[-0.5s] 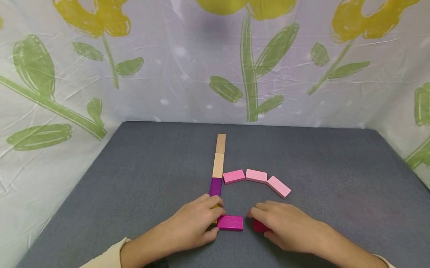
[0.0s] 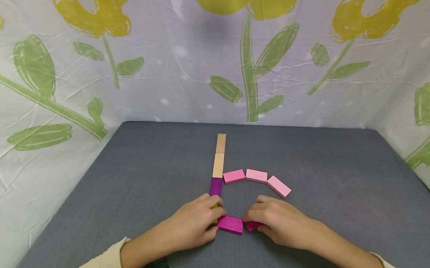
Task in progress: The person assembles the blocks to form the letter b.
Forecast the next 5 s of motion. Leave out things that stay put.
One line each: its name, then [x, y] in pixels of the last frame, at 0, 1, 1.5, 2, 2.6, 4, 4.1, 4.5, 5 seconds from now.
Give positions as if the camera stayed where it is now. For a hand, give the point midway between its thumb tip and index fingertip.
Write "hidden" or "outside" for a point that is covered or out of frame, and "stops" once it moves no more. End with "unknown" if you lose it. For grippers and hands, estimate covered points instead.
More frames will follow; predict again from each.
light pink block: [279, 186] [279, 187] [275, 191] [271, 194] [270, 200] stops
left hand: [217, 221] [230, 231] [242, 237] [250, 229] [251, 230] [224, 179] stops
right hand: [247, 225] [276, 190] [271, 194] [264, 197] [261, 202] [262, 189] stops

